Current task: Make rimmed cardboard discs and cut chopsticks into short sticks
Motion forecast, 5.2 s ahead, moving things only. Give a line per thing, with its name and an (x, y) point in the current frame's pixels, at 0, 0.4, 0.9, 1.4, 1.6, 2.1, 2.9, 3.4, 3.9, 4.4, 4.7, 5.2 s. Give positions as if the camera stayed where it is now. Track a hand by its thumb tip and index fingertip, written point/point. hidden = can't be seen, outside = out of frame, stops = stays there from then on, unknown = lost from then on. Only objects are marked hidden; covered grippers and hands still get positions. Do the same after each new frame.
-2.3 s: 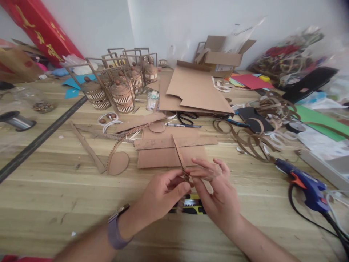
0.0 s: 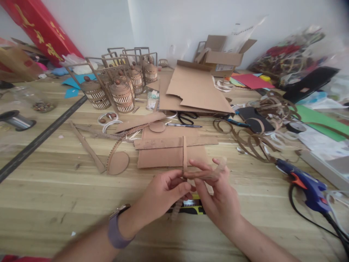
narrow corrugated cardboard strip: (185, 175) (184, 176) (181, 177) (184, 180) (184, 180) (180, 182) (179, 185) (176, 188) (173, 191) (173, 193) (171, 195) (168, 199)
thin brown paper liner strip: (210, 174) (208, 174) (211, 175) (212, 172) (214, 173) (213, 175) (215, 173) (221, 176) (220, 175) (215, 172) stops
left hand: (195, 182)/(197, 181) (194, 180)/(199, 182) (192, 178)/(197, 178) (195, 183)/(198, 185) (195, 182)/(198, 183) (193, 178)/(197, 183) (192, 180)/(198, 183) (191, 175)/(195, 174) (191, 177)/(195, 174) (190, 174)/(195, 171) stops
right hand: (196, 177)/(191, 176) (193, 177)/(187, 176) (192, 178)/(188, 178) (198, 175)/(191, 174) (197, 177)/(191, 176) (191, 179)/(186, 178) (194, 176)/(189, 175) (193, 178)/(187, 177) (194, 178)/(186, 175) (189, 178)/(183, 179) stops

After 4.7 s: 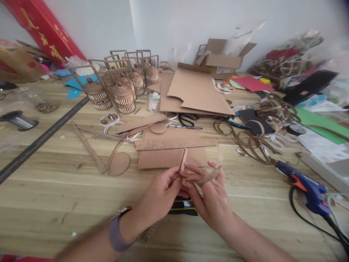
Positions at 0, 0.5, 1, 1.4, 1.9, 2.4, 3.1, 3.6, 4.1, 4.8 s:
narrow corrugated cardboard strip: (171, 196) (168, 200) (165, 205) (162, 212) (158, 221) (158, 222) (158, 220) (157, 221) (158, 221) (166, 218)
thin brown paper liner strip: (216, 172) (216, 174) (218, 171) (207, 165) (215, 168) (219, 167) (208, 165) (210, 159) stops

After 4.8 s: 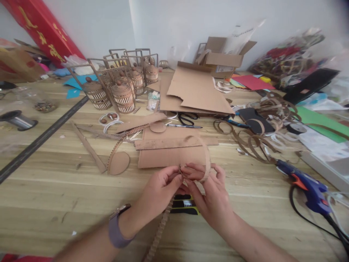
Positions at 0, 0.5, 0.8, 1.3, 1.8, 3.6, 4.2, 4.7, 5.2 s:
narrow corrugated cardboard strip: (165, 217) (161, 219) (162, 219) (154, 222) (153, 224) (165, 210) (156, 202) (159, 199) (174, 174)
thin brown paper liner strip: (208, 156) (206, 160) (213, 161) (219, 158) (209, 159) hidden hidden hidden hidden
yellow and black utility knife: (184, 205) (184, 205) (184, 205) (184, 205) (184, 205) (184, 205) (195, 154) (202, 153) (202, 153)
left hand: (189, 174)/(193, 174) (186, 175)/(193, 175) (189, 176)/(194, 175) (187, 175)/(192, 179) (189, 177)/(193, 185) (188, 176)/(182, 184) (186, 174)/(184, 179) (185, 179)/(183, 187) (158, 175)/(166, 179)
right hand: (189, 178)/(184, 176) (191, 178)/(184, 176) (193, 178)/(187, 176) (192, 177)/(188, 178) (198, 167)/(190, 172) unknown

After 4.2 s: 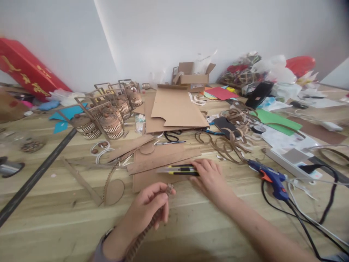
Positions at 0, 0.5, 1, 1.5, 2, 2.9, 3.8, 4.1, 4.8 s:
narrow corrugated cardboard strip: (148, 226) (152, 222) (165, 194) (162, 207) (161, 210) (161, 210) (166, 204) (165, 202) (161, 197)
thin roll of white double-sided tape: (158, 135) (158, 135) (158, 135) (158, 135) (158, 135) (158, 135) (165, 140) (166, 199) (169, 199)
round cardboard disc: (147, 148) (147, 148) (147, 148) (147, 148) (147, 148) (142, 152) (145, 168) stops
left hand: (170, 194)/(172, 198) (172, 197)/(173, 205) (151, 197)/(159, 200) (144, 211)/(155, 206) (148, 182)/(152, 180) (141, 159)/(147, 155) (160, 209)/(161, 196) (161, 203)/(163, 188) (162, 205)/(165, 198)
right hand: (191, 178)/(187, 167) (174, 191)/(176, 195) (193, 185)/(193, 190) (202, 200)/(199, 203) (206, 202)/(203, 192) (182, 151)/(178, 148) (170, 144)/(170, 146) (170, 196)/(177, 205) (175, 207)/(169, 208)

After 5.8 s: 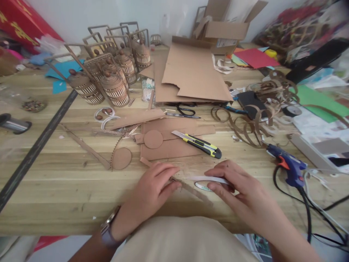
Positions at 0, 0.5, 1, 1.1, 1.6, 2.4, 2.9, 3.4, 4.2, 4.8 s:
narrow corrugated cardboard strip: (179, 182) (173, 179) (180, 179) (185, 182) (165, 184) (167, 179) stops
thin roll of white double-sided tape: (208, 184) (212, 203) (270, 232) (253, 226) (203, 195) (191, 191) (189, 192) (189, 191) (190, 189) (191, 188)
left hand: (179, 182)/(181, 170) (187, 197)/(189, 200) (162, 174)/(162, 179) (171, 180)/(171, 184) (155, 186)/(159, 184) (159, 183)/(164, 179) (160, 184)/(164, 180) (159, 183)/(164, 180) (161, 184)/(162, 189) (161, 184)/(163, 188)
right hand: (207, 181)/(204, 178) (203, 196)/(206, 204) (248, 205)/(261, 213) (229, 203)/(239, 208) (182, 182)/(190, 183) (172, 179)/(176, 183) (171, 180)/(175, 183) stops

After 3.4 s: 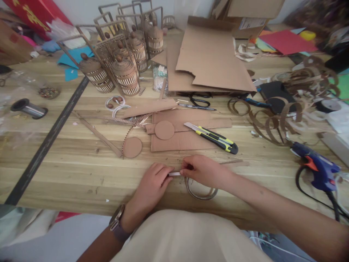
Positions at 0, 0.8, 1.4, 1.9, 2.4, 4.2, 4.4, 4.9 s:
narrow corrugated cardboard strip: (177, 170) (177, 171) (177, 171) (176, 172) hidden hidden (198, 169) (199, 170)
thin roll of white double-sided tape: (201, 184) (203, 183) (203, 181) (203, 182) (203, 182) (246, 177) (243, 178) (233, 181)
left hand: (170, 174)/(174, 171) (172, 175)/(173, 180) (172, 175)/(174, 179) (171, 176)/(172, 180) (177, 179)/(179, 179) unknown
right hand: (181, 171)/(185, 175) (182, 171)/(185, 175) (183, 171)/(184, 173) (183, 169)/(185, 172) (182, 169)/(184, 171) (220, 163)/(224, 166) (216, 165)/(221, 169) (209, 167)/(212, 170)

